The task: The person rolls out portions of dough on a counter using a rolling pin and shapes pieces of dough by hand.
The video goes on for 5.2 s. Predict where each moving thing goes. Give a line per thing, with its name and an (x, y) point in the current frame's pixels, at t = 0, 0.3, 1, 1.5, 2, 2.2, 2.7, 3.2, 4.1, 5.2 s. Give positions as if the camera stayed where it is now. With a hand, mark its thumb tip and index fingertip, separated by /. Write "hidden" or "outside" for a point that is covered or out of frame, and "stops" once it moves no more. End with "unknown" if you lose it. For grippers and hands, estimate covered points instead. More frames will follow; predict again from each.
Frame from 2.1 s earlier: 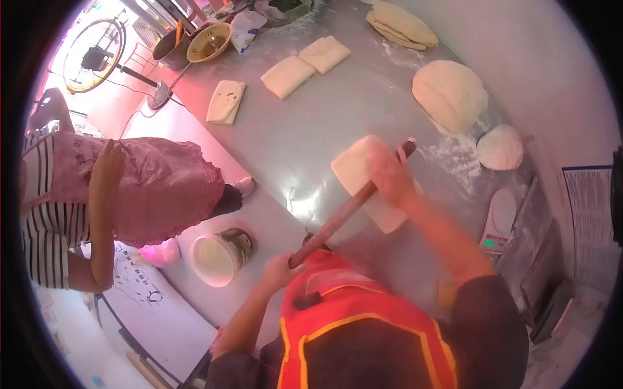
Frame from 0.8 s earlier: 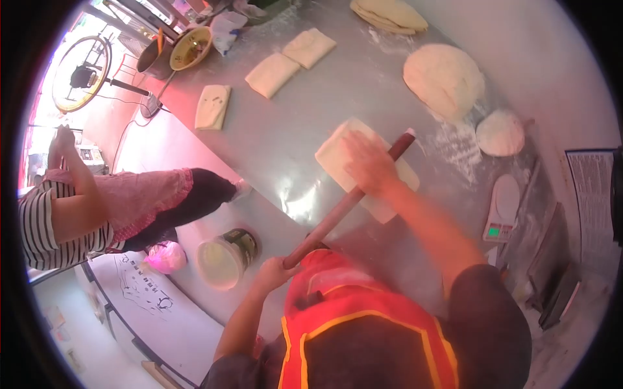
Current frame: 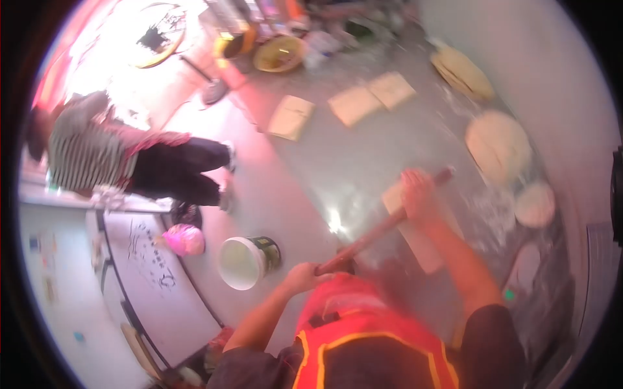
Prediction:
wooden rolling pin: (383, 228) (375, 217) (425, 277) (427, 272) (371, 146) (404, 170) stops
rectangular dough sheet: (422, 229) (420, 223) (429, 226) (429, 228) (429, 228) (430, 228) (428, 232) (498, 147) stops
square folded dough piece: (391, 90) (391, 90) (391, 90) (391, 90) (391, 90) (391, 90) (391, 90) (391, 90) (398, 99) (390, 75)
left hand: (334, 277)/(321, 273) (331, 266)/(321, 260) (364, 317)/(350, 310) (368, 306)/(358, 295) (350, 174)/(341, 160) (402, 194)/(397, 176) (418, 204)/(415, 201) (457, 86)/(450, 81) (405, 93)/(402, 94) (365, 92)/(348, 83)
right hand: (402, 196)/(405, 173) (391, 176)/(391, 155) (447, 268)/(454, 249) (461, 269)/(473, 251) (454, 262)/(457, 255) (451, 256)/(451, 254) (457, 246)/(456, 242) (532, 192)/(531, 191) (451, 242)/(466, 228) (461, 196)/(470, 187)

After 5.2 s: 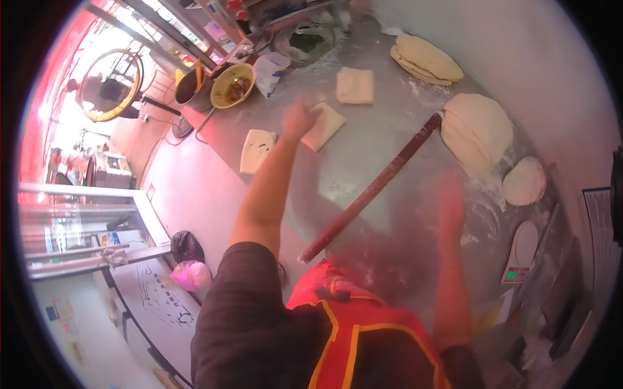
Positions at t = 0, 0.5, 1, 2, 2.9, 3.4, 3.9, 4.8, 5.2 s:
wooden rolling pin: (374, 190) (374, 190) (374, 190) (373, 188) (393, 237) (409, 249) (411, 252) (420, 236) (410, 256)
plain folded dough piece: (322, 126) (362, 124) (454, 205) hidden (411, 245) (416, 247) (417, 248) (424, 241) (422, 246)
left hand: (324, 110)/(305, 103) (358, 133)/(354, 118) (454, 199)/(455, 182) (360, 219)/(348, 200) (379, 245)/(383, 238) (372, 235)/(380, 228) (371, 235)/(380, 229) (394, 196)/(392, 173) (372, 240)/(371, 212)
right hand: (442, 200)/(451, 187) (446, 244)/(450, 235) (467, 248)/(473, 239) (421, 232)/(432, 215) (428, 272)/(437, 251) (444, 282)/(455, 272) (448, 284)/(458, 274) (468, 240)/(481, 227) (451, 271)/(466, 257)

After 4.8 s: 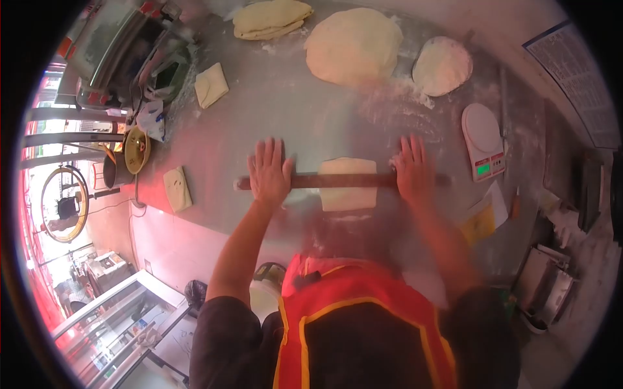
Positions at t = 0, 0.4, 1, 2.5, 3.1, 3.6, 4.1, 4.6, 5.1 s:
wooden rolling pin: (344, 181) (344, 206) (334, 199) (320, 184) (319, 194) (314, 191) (312, 218) (321, 171) (310, 201)
plain folded dough piece: (349, 185) (348, 190) (346, 187) (334, 184) (330, 185) (327, 179) (328, 184) (329, 162) (340, 173)
left hand: (289, 159)/(276, 141) (292, 211)/(274, 187) (292, 216)/(290, 202) (287, 184)/(272, 164) (283, 193)/(265, 173) (278, 183)/(262, 166) (280, 224)/(263, 204) (282, 144)/(262, 122) (278, 211)/(277, 204)
right hand: (397, 159)/(406, 138) (398, 200)/(406, 177) (349, 176)/(350, 149) (388, 172)/(397, 154) (391, 197)/(401, 176) (389, 195)/(396, 171) (388, 229)/(397, 209) (394, 149)/(401, 128) (322, 145)/(317, 124)

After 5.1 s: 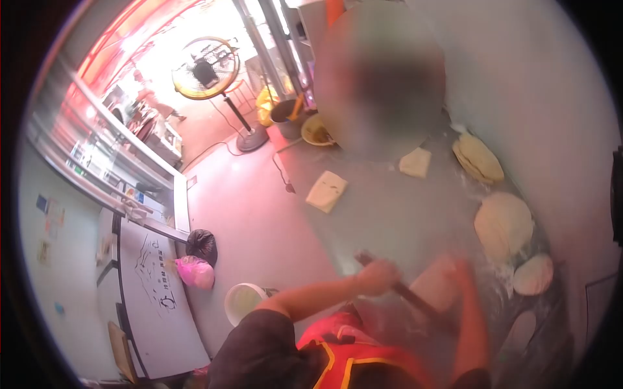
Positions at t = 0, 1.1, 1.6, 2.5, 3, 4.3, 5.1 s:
wooden rolling pin: (409, 296) (421, 279) (419, 283) (390, 310) (391, 307) (383, 296) (395, 315)
plain folded dough piece: (431, 295) (428, 290) (432, 290) (424, 281) (421, 275) (423, 285) (421, 277)
left hand: (390, 283)/(394, 279) (432, 243)/(436, 222) (393, 271)/(400, 264) (332, 336)/(323, 331) (336, 341)/(328, 337) (334, 336)/(326, 337) (357, 363)/(349, 359)
right hand: (442, 269)/(450, 255) (486, 292)/(498, 284) (453, 328)/(464, 316) (411, 275)/(411, 256) (419, 282)/(419, 266) (398, 249)/(399, 231) (434, 293)/(439, 276)

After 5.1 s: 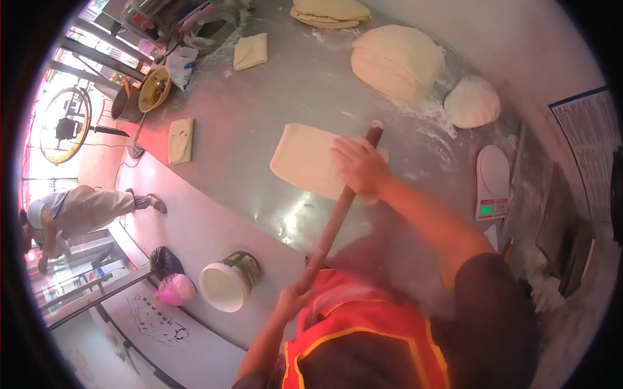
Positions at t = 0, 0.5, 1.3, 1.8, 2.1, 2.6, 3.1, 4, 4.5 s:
wooden rolling pin: (339, 212) (349, 213) (280, 133) (257, 123) stops
plain folded dough piece: (323, 162) (326, 165) (333, 165) (329, 165) (372, 85) (395, 64) stops
folded dough with dark specks: (180, 141) (180, 141) (180, 141) (180, 141) (180, 141) (180, 141) (181, 141) (299, 106) (320, 142)
left hand: (315, 291)/(309, 290) (317, 286)/(310, 287) (225, 198)/(218, 194) (295, 149)/(292, 141) (333, 45)/(328, 47) (243, 105)/(230, 93) (178, 139)/(164, 145) (292, 125)/(291, 105) (382, 179)/(385, 154)
right hand: (341, 173)/(333, 151) (357, 176)/(349, 153) (377, 162)/(391, 148) (368, 165)/(374, 164) (434, 86)/(432, 84) (416, 114)/(425, 96) (411, 141)/(419, 124) (376, 160)/(376, 150) (380, 173)/(393, 152)

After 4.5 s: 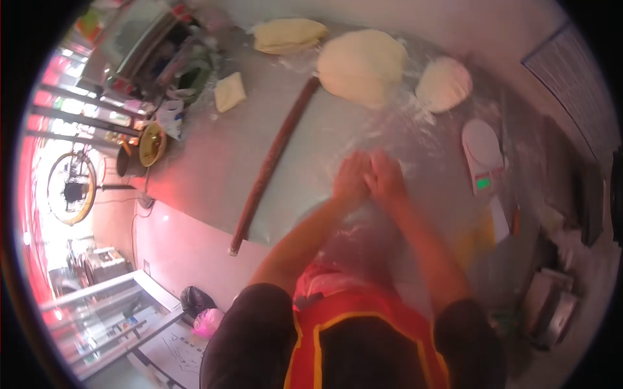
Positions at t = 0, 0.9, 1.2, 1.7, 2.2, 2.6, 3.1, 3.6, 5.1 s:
wooden rolling pin: (269, 165) (255, 177) (294, 217) (349, 200) (340, 222) (338, 204) (309, 239) (264, 229) (270, 215)
folded dough with dark specks: (306, 162) (353, 212) (348, 219) (357, 201) (358, 198) (353, 198) (330, 210) (335, 177) (335, 177)
left hand: (372, 180)/(370, 157) (253, 206)/(242, 200) (267, 235)/(263, 225) (307, 185)/(296, 163) (305, 232)/(292, 207) (308, 215)/(300, 198) (303, 245)/(301, 234) (298, 226)/(300, 219) (305, 217)/(304, 212)
right hand: (368, 175)/(375, 153) (369, 200)/(376, 175) (370, 215)/(365, 193) (411, 195)/(422, 177) (404, 239)/(416, 216) (398, 186)/(407, 164) (319, 210)/(314, 196) (348, 178)/(353, 163) (372, 169)/(374, 158)

